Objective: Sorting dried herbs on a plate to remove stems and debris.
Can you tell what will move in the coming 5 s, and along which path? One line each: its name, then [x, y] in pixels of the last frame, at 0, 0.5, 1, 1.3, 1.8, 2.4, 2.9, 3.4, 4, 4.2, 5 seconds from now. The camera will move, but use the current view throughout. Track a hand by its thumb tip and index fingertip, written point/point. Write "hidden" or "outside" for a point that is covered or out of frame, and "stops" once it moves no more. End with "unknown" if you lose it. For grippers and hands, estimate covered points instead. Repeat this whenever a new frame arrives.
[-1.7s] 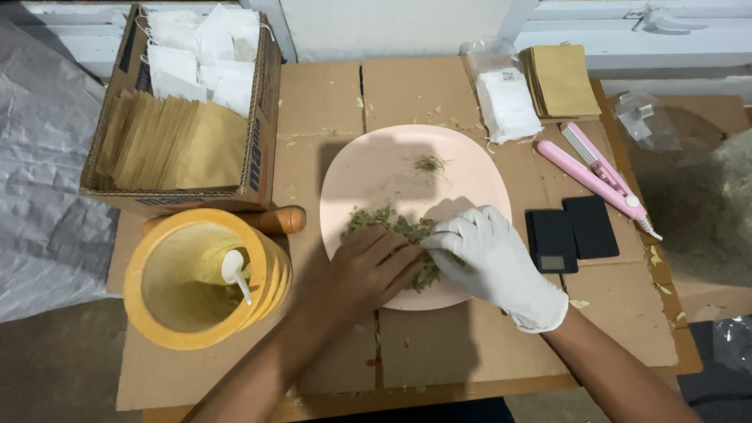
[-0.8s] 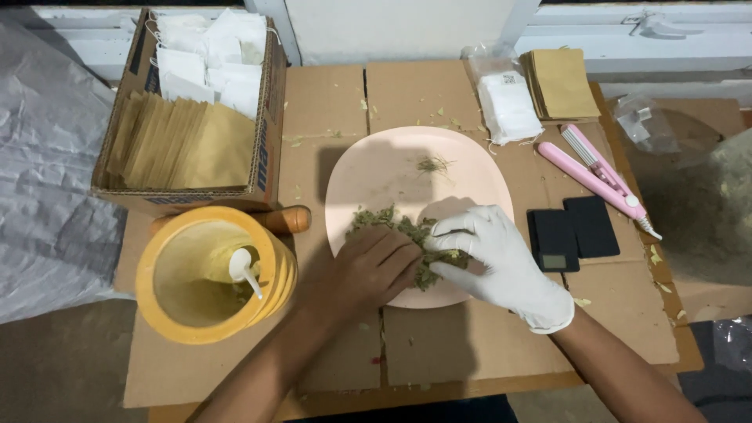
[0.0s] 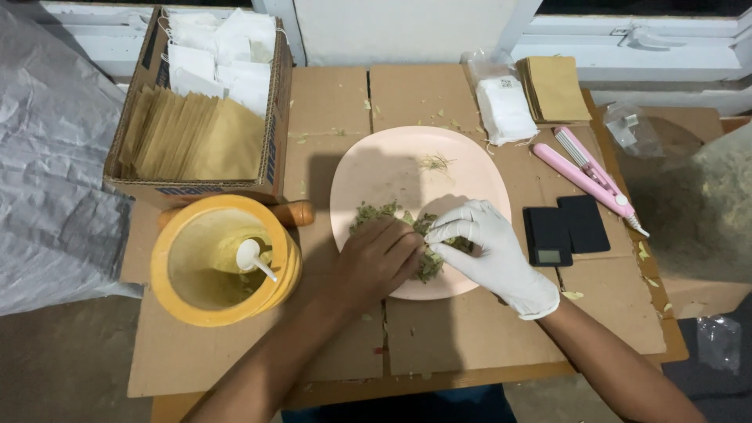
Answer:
left hand: [425, 245]/[419, 245] [414, 239]/[409, 205] [414, 238]/[408, 207] [412, 237]/[407, 207] [397, 231]/[404, 219] [384, 221]/[393, 214] [411, 235]/[412, 226] [422, 239]/[419, 237] [413, 236]/[409, 234] stops
right hand: [430, 245]/[433, 240] [454, 171]/[459, 167] [445, 164]/[448, 157] [445, 161]/[449, 158] [458, 172]/[468, 168] [416, 221]/[417, 218] [422, 230]/[435, 228] [426, 241]/[437, 235] [425, 239]/[436, 235] [430, 235]/[437, 227] [435, 228]/[448, 224]

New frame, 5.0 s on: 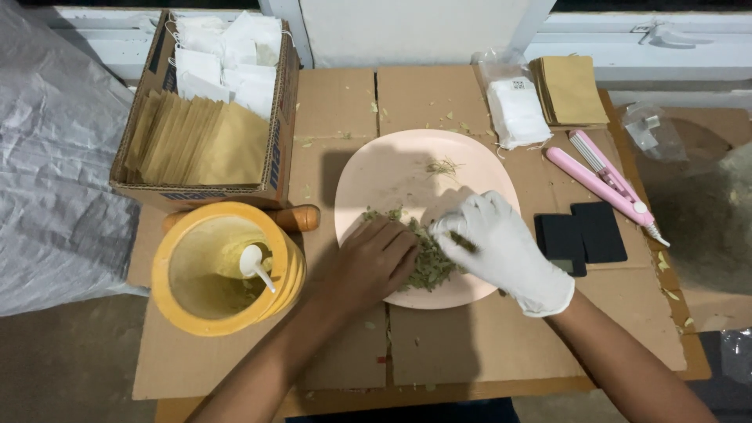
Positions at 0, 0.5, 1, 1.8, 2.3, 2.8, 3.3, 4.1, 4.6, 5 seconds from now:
pile of dried green herbs: [427, 253] [431, 255] [431, 255] [412, 254] [405, 253] [405, 255] [404, 254] [421, 251] stops
left hand: [417, 249]/[414, 247] [419, 254]/[410, 251] [402, 248]/[408, 241] [384, 223]/[396, 223] [381, 229]/[397, 226] [390, 242]/[397, 236] [391, 237]/[398, 237] [420, 249]/[417, 251] [415, 253]/[408, 255] [420, 258]/[414, 259]
right hand: [441, 236]/[455, 231] [458, 169]/[468, 165] [453, 172]/[461, 167] [419, 260]/[418, 257] [408, 263]/[411, 254] [412, 261]/[415, 256] [414, 258]/[420, 253] [428, 239]/[426, 236] [443, 248]/[439, 251] [423, 255]/[426, 253]

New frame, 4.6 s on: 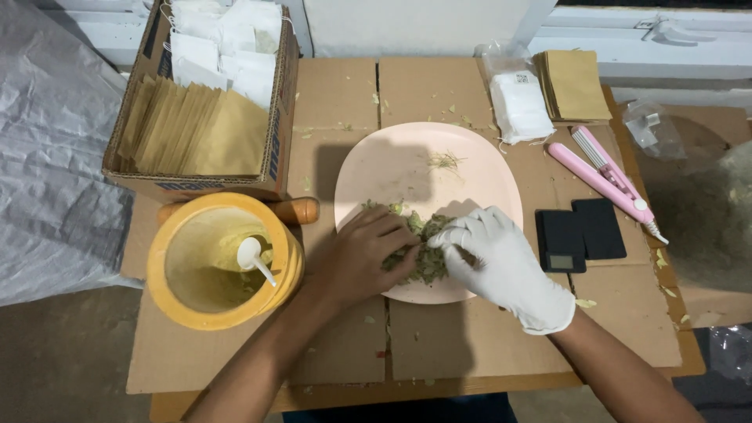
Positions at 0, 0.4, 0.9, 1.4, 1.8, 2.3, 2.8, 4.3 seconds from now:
pile of dried green herbs: [424, 246] [426, 246] [427, 253] [427, 253] [427, 253] [427, 253] [403, 250] [419, 246]
left hand: [418, 248]/[411, 249] [422, 253]/[416, 253] [411, 241]/[404, 241] [395, 236]/[404, 235] [392, 235]/[403, 232] [386, 230]/[402, 221] [394, 224]/[401, 224] [416, 245]/[406, 246]
right hand: [445, 243]/[441, 246] [425, 250]/[429, 248] [462, 201]/[464, 201] [458, 162]/[463, 158] [457, 162]/[461, 157] [433, 226]/[434, 223] [414, 254]/[422, 250] [418, 244]/[418, 242]

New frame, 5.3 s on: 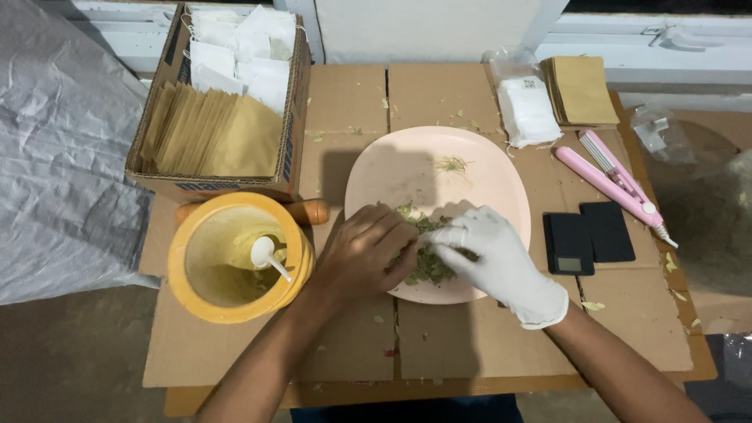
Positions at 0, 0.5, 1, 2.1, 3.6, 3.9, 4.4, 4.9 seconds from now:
left hand: [419, 240]/[410, 246] [426, 244]/[418, 246] [426, 251]/[416, 247] [414, 244]/[413, 238] [433, 262]/[431, 251] [430, 257]/[425, 251] [428, 256]/[419, 253] [414, 255]/[422, 248]
right hand: [433, 245]/[434, 244] [434, 249]/[433, 244] [467, 209]/[466, 208] [463, 177]/[464, 171] [447, 262]/[450, 245] [442, 256]/[452, 248] [462, 247]/[458, 247] [463, 244]/[461, 243]

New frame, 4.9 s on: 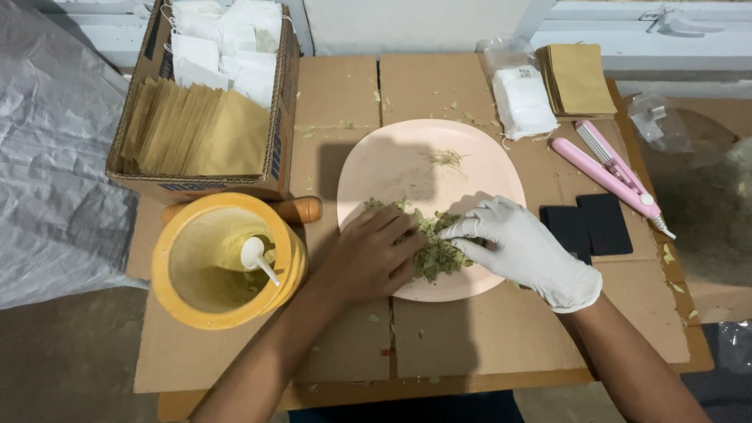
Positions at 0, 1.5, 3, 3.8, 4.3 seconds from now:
left hand: [408, 254]/[416, 246] [425, 255]/[415, 249] [411, 235]/[407, 228] [404, 243]/[408, 241] [401, 246]/[406, 241]
right hand: [458, 241]/[455, 240] [435, 249]/[442, 244] [463, 165]/[466, 162] [442, 216]/[441, 210] [449, 237]/[452, 229]

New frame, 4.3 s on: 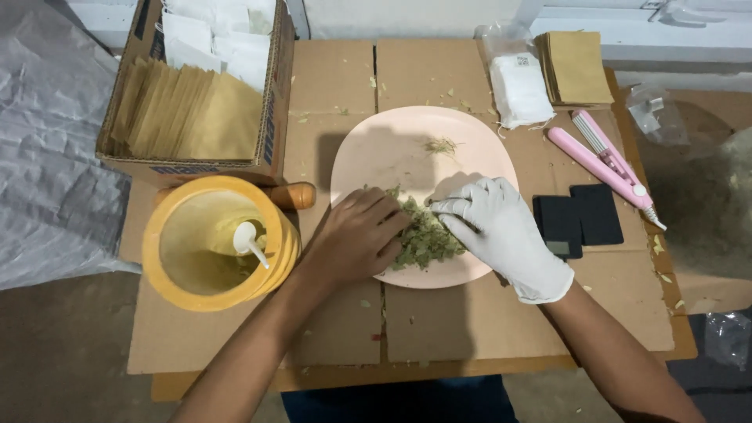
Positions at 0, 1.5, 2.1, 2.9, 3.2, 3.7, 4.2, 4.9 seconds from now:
left hand: [394, 231]/[398, 226] [404, 238]/[401, 223] [405, 239]/[407, 230] [397, 239]/[403, 235] [394, 240]/[399, 238] [407, 239]/[403, 233] [408, 235]/[405, 230] [413, 236]/[409, 231]
right hand: [442, 223]/[446, 214] [427, 242]/[430, 236] [432, 233]/[434, 231] [437, 230]/[436, 222] [420, 236]/[424, 223] [435, 229]/[445, 225] [425, 237]/[431, 232] [423, 241]/[430, 237]

